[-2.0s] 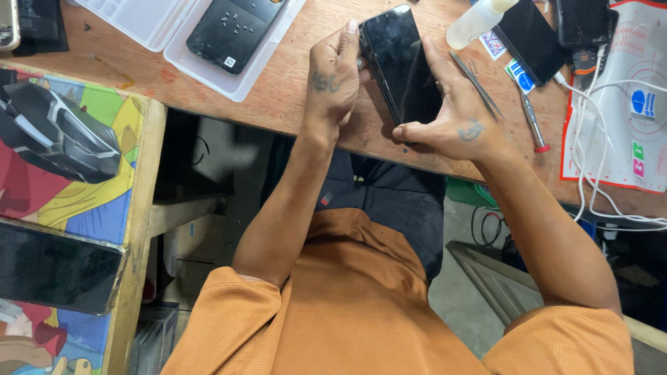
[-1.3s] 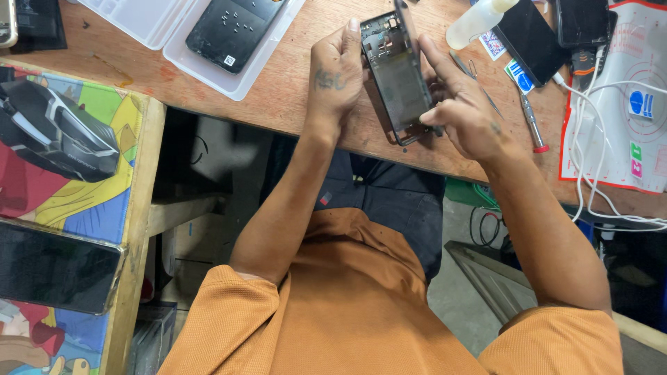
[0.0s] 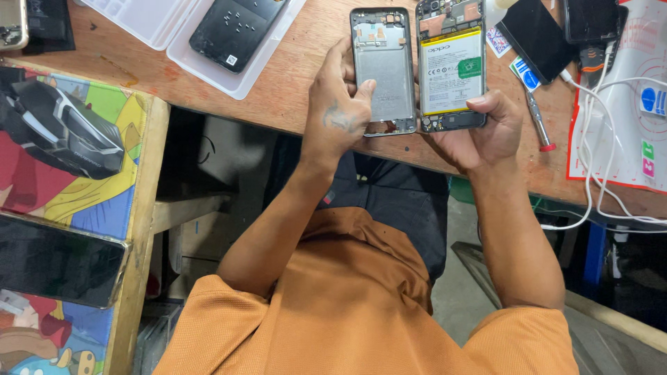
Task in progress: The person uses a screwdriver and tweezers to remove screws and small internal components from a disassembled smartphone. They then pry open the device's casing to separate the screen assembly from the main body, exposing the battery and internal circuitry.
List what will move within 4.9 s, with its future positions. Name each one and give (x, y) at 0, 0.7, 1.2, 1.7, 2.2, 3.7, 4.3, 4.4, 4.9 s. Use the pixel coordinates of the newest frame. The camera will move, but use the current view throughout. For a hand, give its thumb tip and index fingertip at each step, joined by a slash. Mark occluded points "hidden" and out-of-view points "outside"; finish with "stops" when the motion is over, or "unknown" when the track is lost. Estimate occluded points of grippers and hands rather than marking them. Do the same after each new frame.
smartphone screen assembly with battery and circuit board: (451, 65) (452, 74) (445, 78) (435, 90) (425, 84) (404, 76) (405, 77) (406, 77) (399, 73)
smartphone back housing with silver interior: (384, 72) (292, 41) (253, 27) (251, 31) (247, 31) (243, 22) stops
right hand: (479, 101)/(433, 62) (473, 120)/(432, 64) (468, 115)/(425, 68) (458, 108)/(431, 77) (431, 115)/(417, 93) (431, 58)/(434, 56) (424, 63)/(439, 55) (424, 63)/(440, 56) (423, 79)/(441, 60)

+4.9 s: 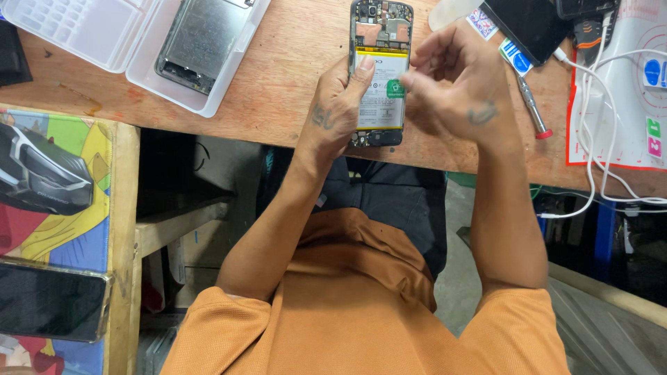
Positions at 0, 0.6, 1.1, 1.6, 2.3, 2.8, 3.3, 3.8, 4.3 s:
smartphone screen assembly with battery and circuit board: (379, 73) (375, 70) (374, 68) (374, 69) (372, 66) (369, 67) (359, 71) stops
left hand: (370, 58)/(392, 62) (368, 59)/(386, 62) (375, 68)/(382, 55) (392, 76)/(387, 53) (382, 64)/(385, 51) (372, 69)/(381, 41) (356, 59)/(383, 55) (354, 57)/(385, 55) (368, 54)/(390, 62)
right hand: (405, 77)/(422, 56) (388, 85)/(402, 70) (406, 75)/(404, 66) (398, 93)/(409, 72) (392, 73)/(403, 75) (413, 67)/(414, 72) (408, 72)/(417, 59) (378, 79)/(396, 76) (394, 73)/(395, 83)

